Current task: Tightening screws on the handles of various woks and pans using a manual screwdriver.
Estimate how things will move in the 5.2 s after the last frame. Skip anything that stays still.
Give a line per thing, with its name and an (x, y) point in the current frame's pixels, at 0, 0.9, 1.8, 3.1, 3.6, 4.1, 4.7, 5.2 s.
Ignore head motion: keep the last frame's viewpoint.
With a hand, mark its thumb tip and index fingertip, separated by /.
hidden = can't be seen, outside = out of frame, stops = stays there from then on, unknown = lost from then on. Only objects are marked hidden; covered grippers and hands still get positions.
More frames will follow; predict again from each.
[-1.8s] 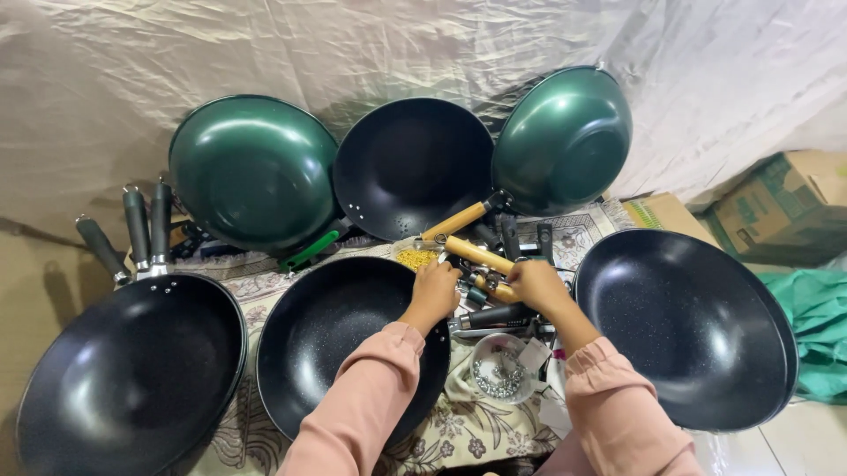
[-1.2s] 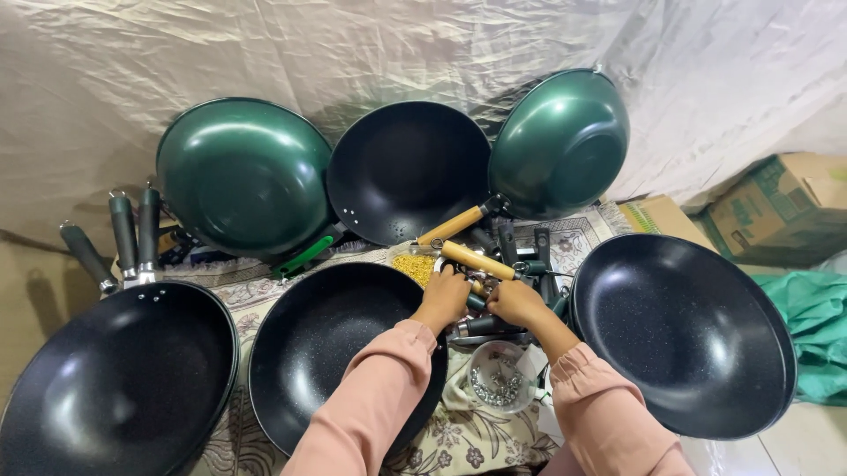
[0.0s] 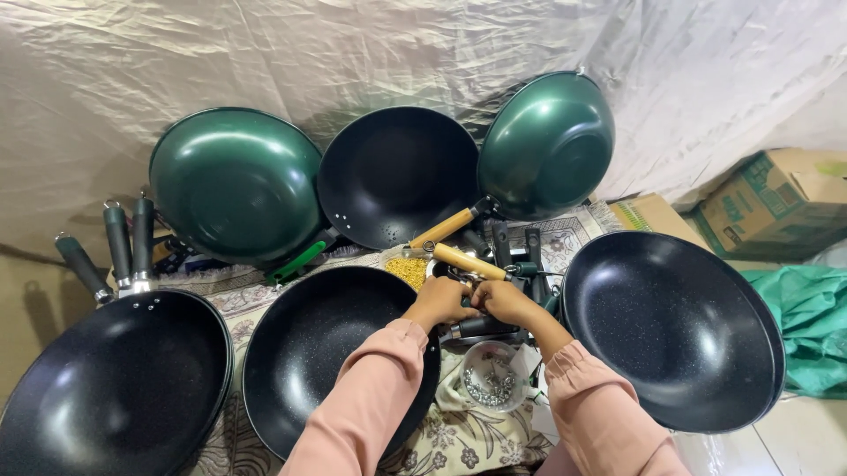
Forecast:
black wok handle: (486, 327) (486, 327) (486, 327) (486, 327) (495, 324) (491, 306) (484, 296) (483, 298)
long eye bolt with green end cap: (468, 301) (470, 280) (451, 323) (499, 284) (558, 269) (583, 264) (575, 267) (537, 276)
left hand: (476, 313)/(464, 305) (457, 272)/(449, 280) (451, 300)/(463, 312) (446, 292)/(450, 284) (491, 342)/(480, 306) (479, 325)/(462, 315) (480, 317)/(461, 306) (479, 319)/(461, 308)
right hand: (488, 302)/(472, 304) (485, 286)/(485, 279) (475, 301)/(477, 274) (532, 263)/(526, 265) (594, 244)/(586, 247) (620, 243)/(612, 245) (623, 243)/(615, 245) (582, 248)/(576, 250)

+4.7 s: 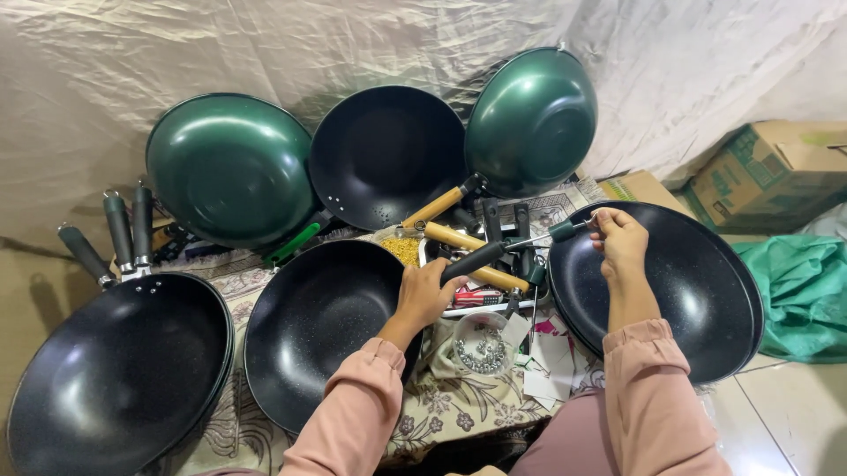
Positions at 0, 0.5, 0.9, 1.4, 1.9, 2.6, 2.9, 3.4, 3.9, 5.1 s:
long eye bolt with green end cap: (559, 233) (522, 243) (516, 242) (512, 240) (513, 240) (504, 249) stops
left hand: (467, 281)/(450, 273) (467, 282)/(450, 273) (465, 283)/(449, 275) (465, 281)/(448, 273) (466, 282)/(451, 274) (462, 284)/(446, 280) (475, 281)/(452, 269) (505, 263)/(490, 247) stops
right hand: (604, 209)/(596, 211) (564, 214)/(559, 217) (540, 222)/(532, 225) (520, 225)/(522, 219) (510, 242)/(518, 213) (519, 236)/(511, 233) (516, 238)/(516, 227) (525, 237)/(524, 227) (528, 242)/(522, 228) (537, 245)/(517, 232)

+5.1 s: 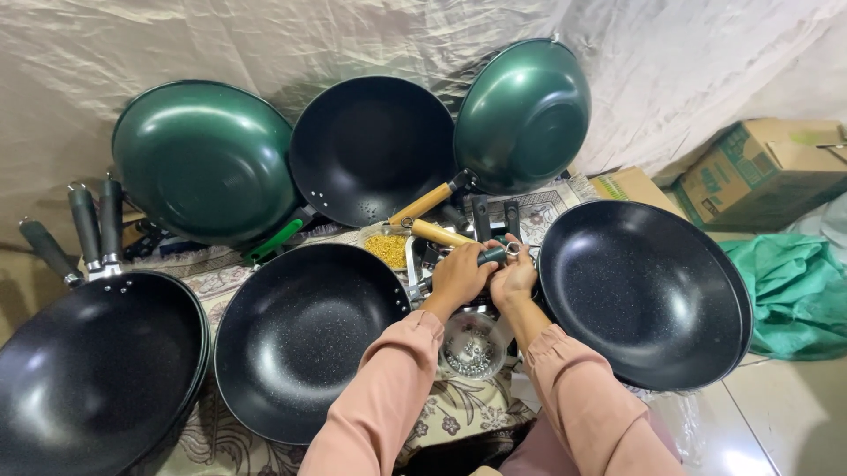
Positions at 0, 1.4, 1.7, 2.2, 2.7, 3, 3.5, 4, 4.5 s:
long eye bolt with green end cap: (500, 253) (499, 252) (500, 258) (503, 267) stops
left hand: (494, 265)/(483, 254) (491, 267)/(482, 257) (493, 271)/(483, 260) (495, 279)/(487, 269) stops
right hand: (531, 246)/(511, 233) (520, 254)/(500, 242) (517, 251)/(507, 247) (518, 264)/(520, 262) (513, 263)/(513, 261) (520, 269)/(515, 265) (518, 270)/(513, 262) (516, 268)/(515, 265) (513, 266)/(515, 262)

